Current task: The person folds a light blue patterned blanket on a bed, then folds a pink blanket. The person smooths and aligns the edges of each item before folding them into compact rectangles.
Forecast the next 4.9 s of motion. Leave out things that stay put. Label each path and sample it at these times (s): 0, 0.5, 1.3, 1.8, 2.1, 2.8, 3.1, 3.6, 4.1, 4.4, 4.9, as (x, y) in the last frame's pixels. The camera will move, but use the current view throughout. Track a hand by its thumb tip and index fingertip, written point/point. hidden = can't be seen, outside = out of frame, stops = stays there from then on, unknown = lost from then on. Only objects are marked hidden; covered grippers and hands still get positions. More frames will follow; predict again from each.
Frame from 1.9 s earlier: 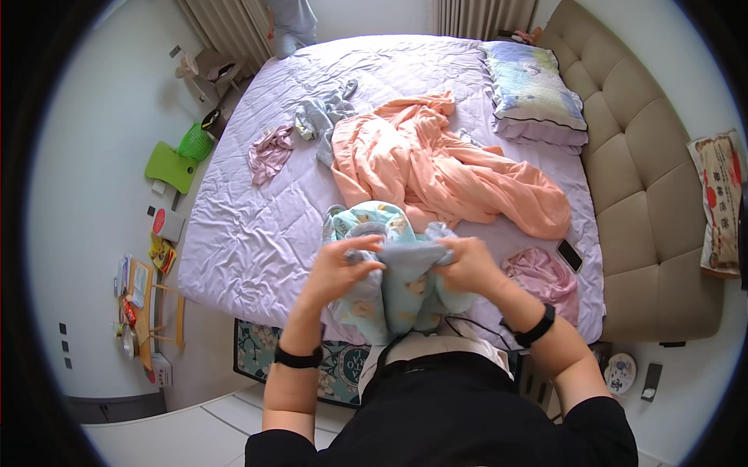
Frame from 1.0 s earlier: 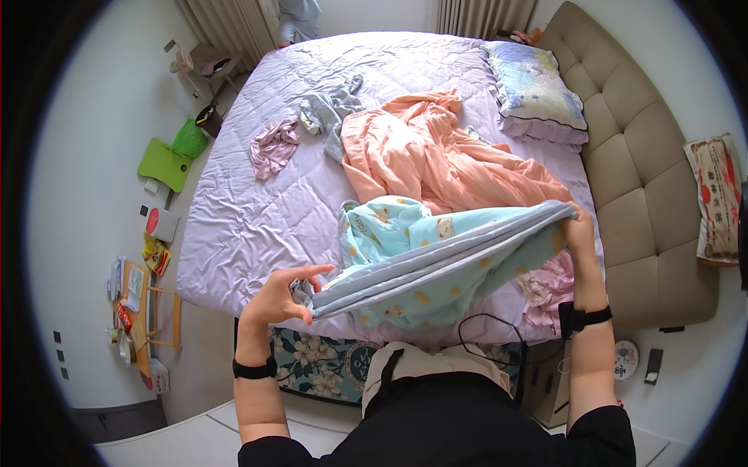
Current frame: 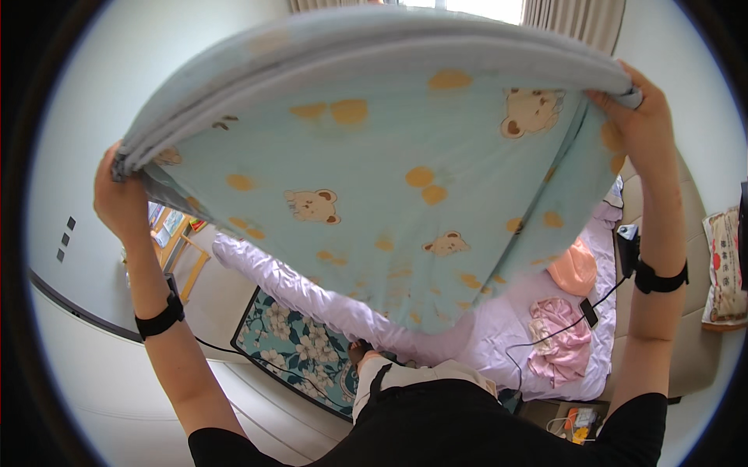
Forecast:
light blue patterned blanket: (386, 163) (306, 139) (304, 119) (350, 229) (354, 232) (357, 241) (350, 236) (332, 217) (332, 199) (349, 207) (345, 212)
left hand: (122, 167)/(121, 139) (193, 83)/(201, 69) (203, 142)/(208, 134) (255, 287)/(262, 282) (257, 294)/(264, 289) (258, 293)/(264, 289) (265, 293)/(270, 287) (274, 282)/(287, 269) (300, 231)/(301, 227) (317, 221)/(319, 218) (326, 232)/(327, 230)
right hand: (588, 86)/(588, 64) (444, 39)/(455, 37) (402, 144)/(400, 134) (404, 316)/(403, 308) (430, 318)/(427, 297) (515, 299)/(514, 297) (453, 291)/(452, 291) (329, 286)/(329, 286) (307, 226)/(309, 225) (318, 191)/(322, 188) (342, 173)/(350, 176)

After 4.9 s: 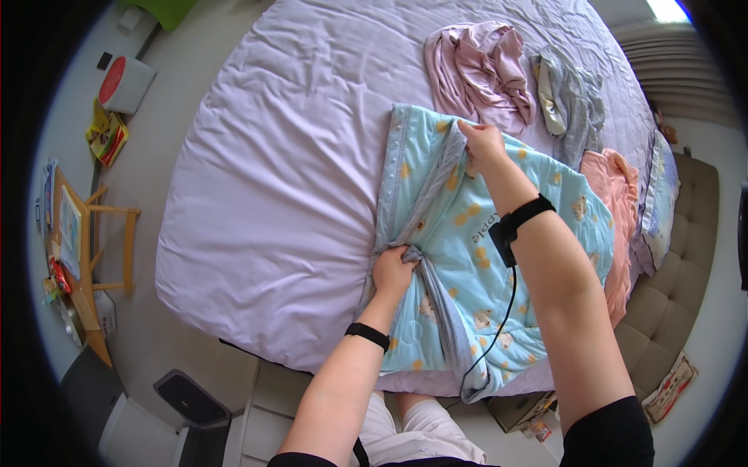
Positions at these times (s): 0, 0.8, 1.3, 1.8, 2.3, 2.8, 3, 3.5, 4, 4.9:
light blue patterned blanket: (473, 245) (458, 239) (453, 241) (461, 245) (460, 242) (456, 242) (461, 243) (471, 249) (477, 271) (484, 305)
left hand: (416, 261)/(411, 247) (432, 271)/(429, 261) (429, 282)/(425, 272) (425, 303)/(420, 294) (424, 293)/(418, 285) (423, 292)/(417, 285) (421, 293)/(415, 285) (417, 291)/(413, 284) (378, 303)/(379, 291) (359, 445)/(373, 440)
right hand: (458, 123)/(469, 133) (431, 91)/(424, 79) (406, 115)/(409, 91) (438, 97)/(444, 87) (432, 112)/(435, 101) (422, 94)/(421, 69) (382, 96)/(397, 65) (376, 193)/(373, 158) (432, 381)/(431, 363) (449, 348)/(450, 336)

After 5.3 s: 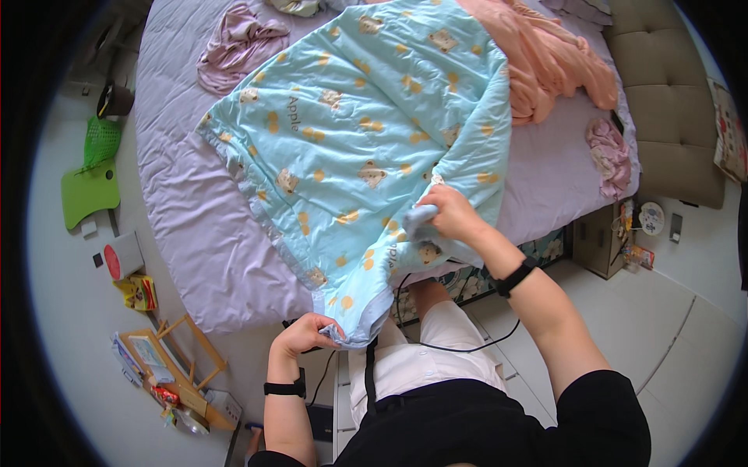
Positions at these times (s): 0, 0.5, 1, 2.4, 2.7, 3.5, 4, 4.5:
light blue patterned blanket: (365, 158) (435, 191) (490, 209) (389, 133) (381, 132) (373, 142) (362, 155) (361, 141)
left hand: (336, 347)/(344, 338) (336, 343)/(332, 335) (285, 377)/(275, 372) (186, 187)/(183, 187) (217, 172)/(213, 171) (240, 157)/(242, 148) (209, 166)/(205, 165) (212, 153)/(207, 152)
right hand: (427, 215)/(420, 209) (595, 211)/(594, 201) (629, 196)/(629, 188) (613, 90)/(614, 89) (564, 63)/(565, 53) (414, 72)/(412, 65) (392, 102)/(380, 97) (415, 140)/(399, 118)

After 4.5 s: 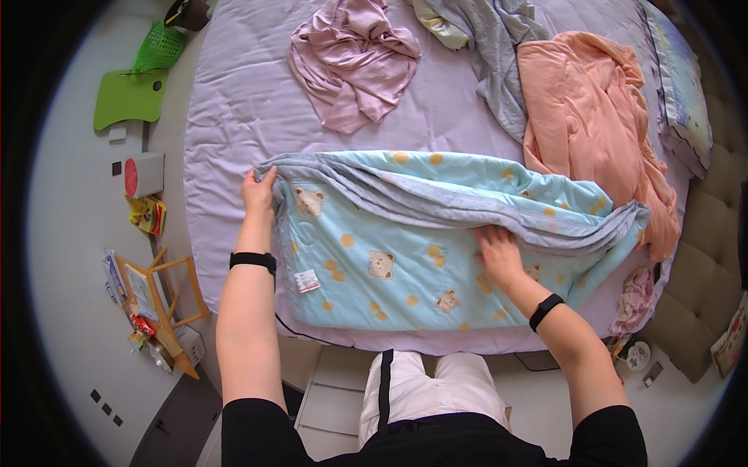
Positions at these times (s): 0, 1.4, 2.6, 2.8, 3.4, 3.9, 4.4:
light blue patterned blanket: (432, 239) (417, 282) (421, 345) (431, 372) (378, 395) (242, 327) (300, 261)
left hand: (275, 167)/(269, 162) (359, 310)/(350, 285) (337, 350)/(325, 337) (351, 374)/(342, 359) (325, 388)/(316, 371) (214, 321)/(209, 306) (214, 290)/(201, 272)
right hand: (479, 256)/(477, 228) (432, 284)/(418, 281) (471, 305)/(463, 295) (454, 327)/(447, 321) (385, 355)/(371, 357) (187, 250)/(166, 226) (191, 254)/(178, 218)

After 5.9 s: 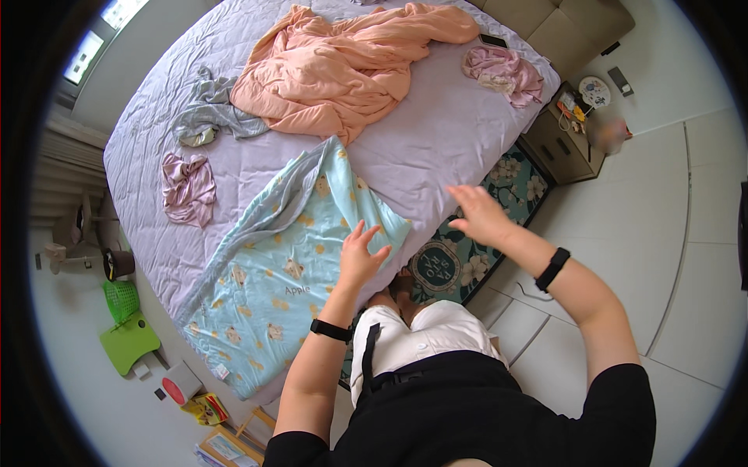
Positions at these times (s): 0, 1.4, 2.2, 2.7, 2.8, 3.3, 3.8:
light blue patterned blanket: (292, 263) (297, 225) (288, 218) (281, 198) (277, 190) (277, 208) (270, 199)
left hand: (387, 250)/(377, 227) (299, 219)/(304, 225) (329, 196)/(311, 188) (287, 178)/(280, 176) (313, 174)/(307, 175) (300, 213)/(292, 218) (308, 201)/(295, 203)
right hand: (453, 225)/(448, 187) (398, 245)/(390, 244) (352, 177)/(352, 173) (342, 155)/(342, 156) (335, 165)/(332, 163) (324, 174)/(319, 167) (306, 180)/(286, 173)

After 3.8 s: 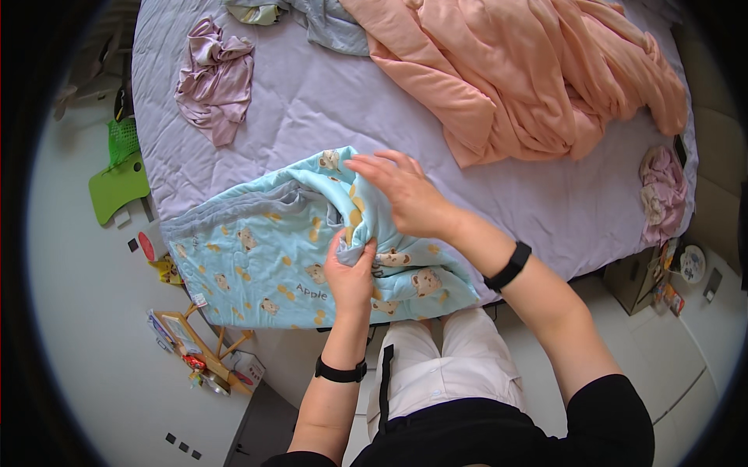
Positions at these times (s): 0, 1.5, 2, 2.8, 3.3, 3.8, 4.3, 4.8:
light blue patterned blanket: (318, 245) (379, 245) (358, 237) (348, 236) (357, 237) (366, 247) (348, 280) (304, 289)
left hand: (373, 240)/(355, 223) (404, 175)/(390, 144) (417, 183)/(414, 153) (344, 174)/(333, 153) (454, 273)/(461, 241) (453, 260)/(449, 225) (447, 313)/(451, 284) (447, 324)/(445, 299)
right hand: (385, 207)/(360, 184) (467, 267)/(472, 267) (477, 290)/(479, 282) (463, 156)/(471, 145) (458, 292)/(472, 275) (470, 297)/(479, 283) (456, 315)/(451, 304) (453, 156)/(451, 155)

